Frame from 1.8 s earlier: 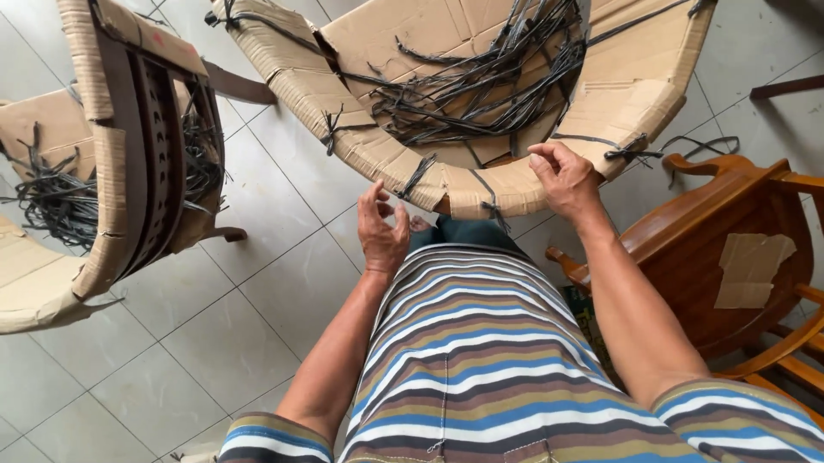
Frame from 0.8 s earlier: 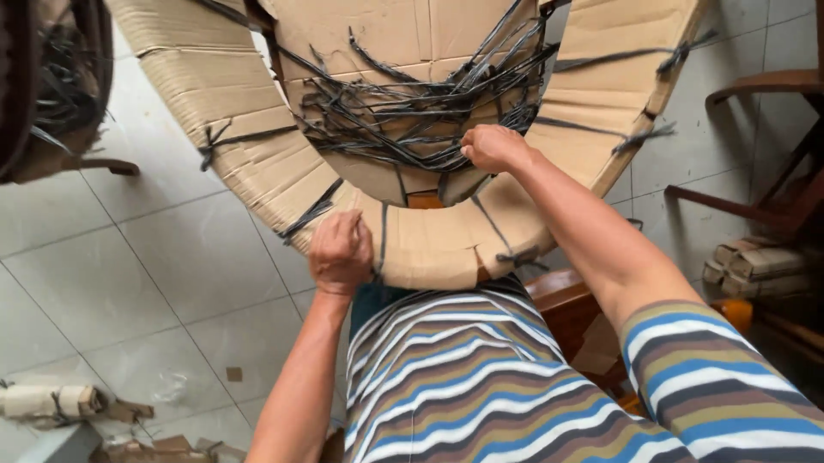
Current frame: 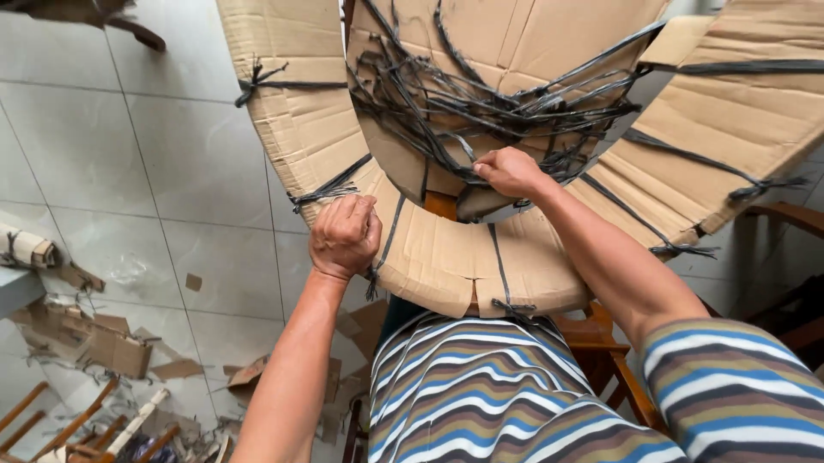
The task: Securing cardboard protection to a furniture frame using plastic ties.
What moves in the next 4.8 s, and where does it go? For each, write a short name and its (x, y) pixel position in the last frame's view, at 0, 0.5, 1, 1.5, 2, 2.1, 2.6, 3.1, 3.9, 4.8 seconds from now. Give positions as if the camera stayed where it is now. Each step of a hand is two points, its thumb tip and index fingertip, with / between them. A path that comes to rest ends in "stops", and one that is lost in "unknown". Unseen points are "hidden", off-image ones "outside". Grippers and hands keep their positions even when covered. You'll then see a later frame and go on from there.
black plastic tie: (461, 149) (546, 209) (461, 322) (508, 334) (559, 368) (489, 310) (516, 258) (707, 202) (702, 93) (549, 181)
left hand: (367, 209)/(372, 202) (375, 211)/(376, 207) (402, 244)/(411, 261) (359, 288)/(387, 298) (479, 321)/(468, 324) (483, 304)/(477, 298) (439, 274)/(442, 293) (384, 304)/(398, 312) (431, 298)/(434, 297) (564, 255)/(554, 251)
right hand: (474, 169)/(474, 167) (585, 192)/(550, 182) (510, 348)/(504, 339) (624, 356)/(618, 345) (531, 350)/(534, 287) (492, 339)/(475, 293) (593, 240)/(587, 242) (606, 128)/(604, 136) (727, 106)/(718, 107) (551, 179)/(552, 180)

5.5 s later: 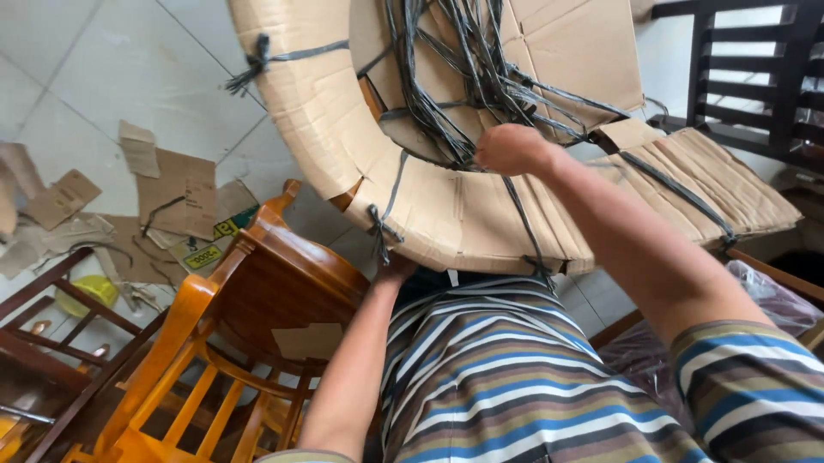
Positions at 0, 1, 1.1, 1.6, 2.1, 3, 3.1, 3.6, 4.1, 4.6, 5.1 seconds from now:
black plastic tie: (471, 165) (439, 264) (442, 265) (444, 290) (448, 264) (448, 256) (451, 254) (439, 279) (438, 282) (436, 263) (452, 262)
left hand: (420, 253)/(411, 246) (450, 290)/(449, 278) (448, 290)/(451, 282) (444, 290)/(456, 288) (435, 267)/(440, 285) (408, 253)/(420, 262) (412, 256)/(416, 257) (453, 289)/(427, 284) (432, 291)/(427, 304) (428, 293)/(419, 299) (455, 285)/(455, 276)
right hand: (474, 158)/(480, 161) (448, 288)/(452, 282) (446, 302)/(452, 294) (449, 280)/(449, 282) (457, 270)/(456, 268) (436, 310)/(444, 298) (432, 313)/(449, 304) (438, 286)/(440, 280) (435, 276)/(440, 269) (442, 239)/(455, 232) (462, 277)/(465, 266)

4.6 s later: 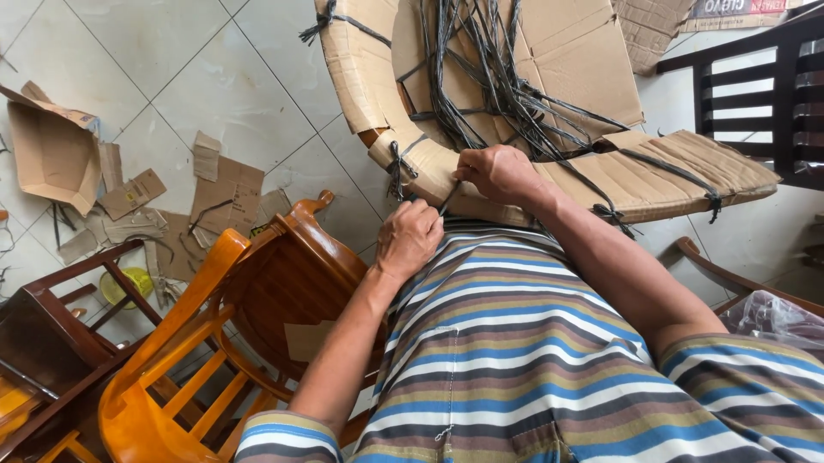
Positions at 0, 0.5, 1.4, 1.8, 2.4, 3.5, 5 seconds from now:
black plastic tie: (449, 195) (459, 176) (455, 183) (453, 189) (453, 185) (437, 178) (453, 183)
left hand: (440, 220)/(431, 227) (463, 199)/(464, 191) (463, 191)/(463, 191) (462, 188)/(462, 187) (448, 182)/(450, 185) (446, 201)/(430, 172) (447, 196)/(446, 197)
right hand: (456, 174)/(468, 173) (470, 185)/(473, 181) (451, 174)/(451, 170) (460, 183)/(458, 185) (461, 181)/(449, 164) (448, 188)/(446, 179) (450, 195)/(451, 194)

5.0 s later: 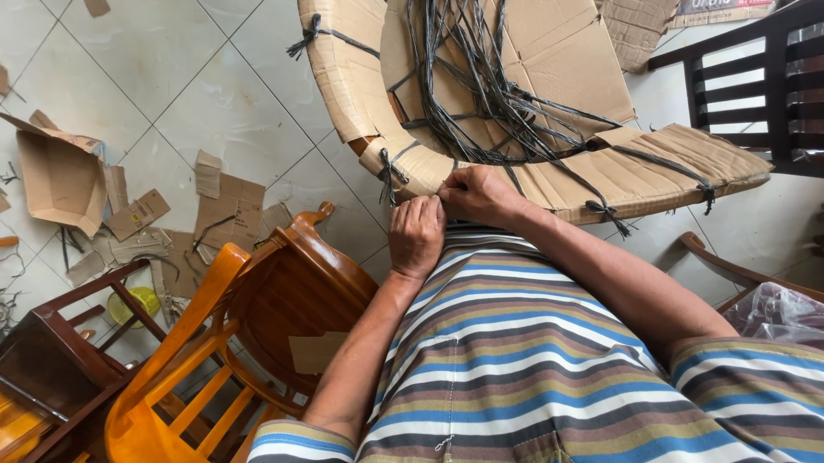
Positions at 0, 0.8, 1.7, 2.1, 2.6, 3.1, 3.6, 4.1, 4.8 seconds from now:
black plastic tie: hidden hidden hidden hidden (535, 110) (565, 174) (576, 197) (547, 229) (590, 249)
left hand: (438, 200)/(437, 201) (438, 215)/(436, 216) (451, 154)/(448, 157) (447, 143)/(447, 145) (448, 141)/(447, 144) (536, 161)/(503, 129) (466, 243)/(462, 257) (391, 277)/(385, 299) (596, 224)/(603, 235)
right hand: (441, 199)/(442, 198) (474, 183)/(473, 175) (546, 132)/(540, 127) (523, 137)/(516, 130) (526, 81)/(525, 84) (615, 84)/(587, 71) (758, 74)/(714, 78) (793, 83)/(750, 93) (609, 265)/(586, 263)

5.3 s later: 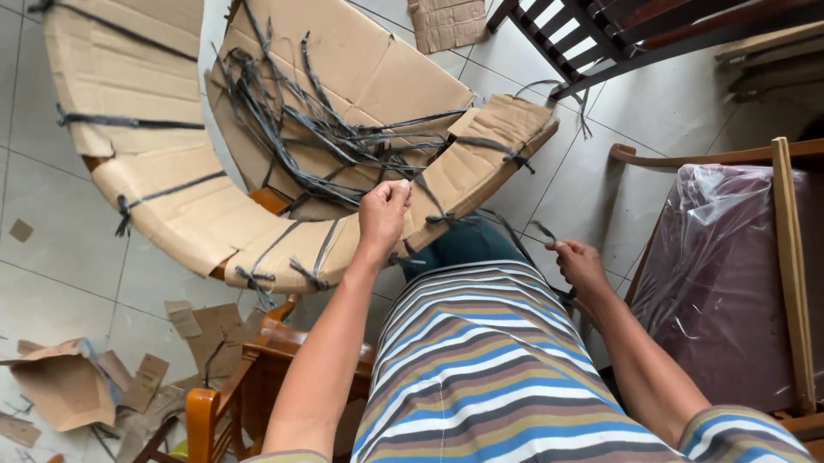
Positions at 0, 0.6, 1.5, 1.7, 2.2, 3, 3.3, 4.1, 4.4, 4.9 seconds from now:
black plastic tie: (541, 231) (444, 163) (386, 83) (505, 199) (481, 198) (485, 171) (473, 164) (476, 184) (491, 195) (496, 167)
left hand: (406, 183)/(411, 188) (446, 152)/(445, 163) (406, 101)/(411, 109) (464, 136)/(463, 143) (482, 198)/(494, 195) (493, 161)/(477, 174) (484, 143)/(477, 163) (465, 186)/(459, 188) (480, 180)/(470, 194) (494, 190)/(492, 188)
right hand: (557, 244)/(546, 245) (490, 212)/(487, 214) (517, 205)/(508, 221) (523, 209)/(512, 222) (486, 203)/(485, 214) (495, 187)/(500, 168) (478, 188)/(481, 177) (508, 189)/(501, 190) (524, 216)/(516, 227) (545, 172)/(528, 160)

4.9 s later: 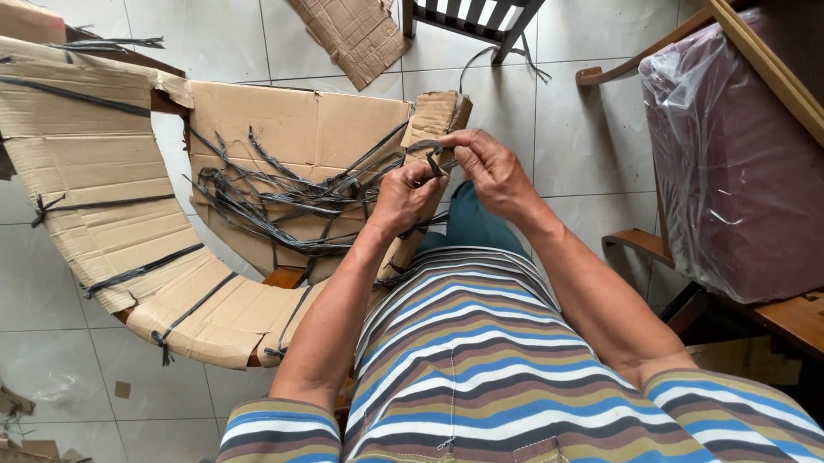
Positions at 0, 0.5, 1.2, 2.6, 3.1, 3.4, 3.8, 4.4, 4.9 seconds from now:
left hand: (444, 179)/(443, 178) (440, 170)/(438, 174) (436, 182)/(425, 146) (433, 182)/(424, 189) (402, 208)/(397, 210) (354, 264)/(353, 275) (353, 268)/(355, 278) (344, 269)/(342, 269) (336, 270)/(333, 268)
right hand: (458, 147)/(440, 144) (448, 169)/(437, 168) (443, 166)/(444, 163) (434, 178)/(435, 178) (488, 183)/(485, 190) (529, 200)/(526, 203) (405, 98)/(408, 104) (383, 149)/(386, 153) (361, 191)/(358, 179)

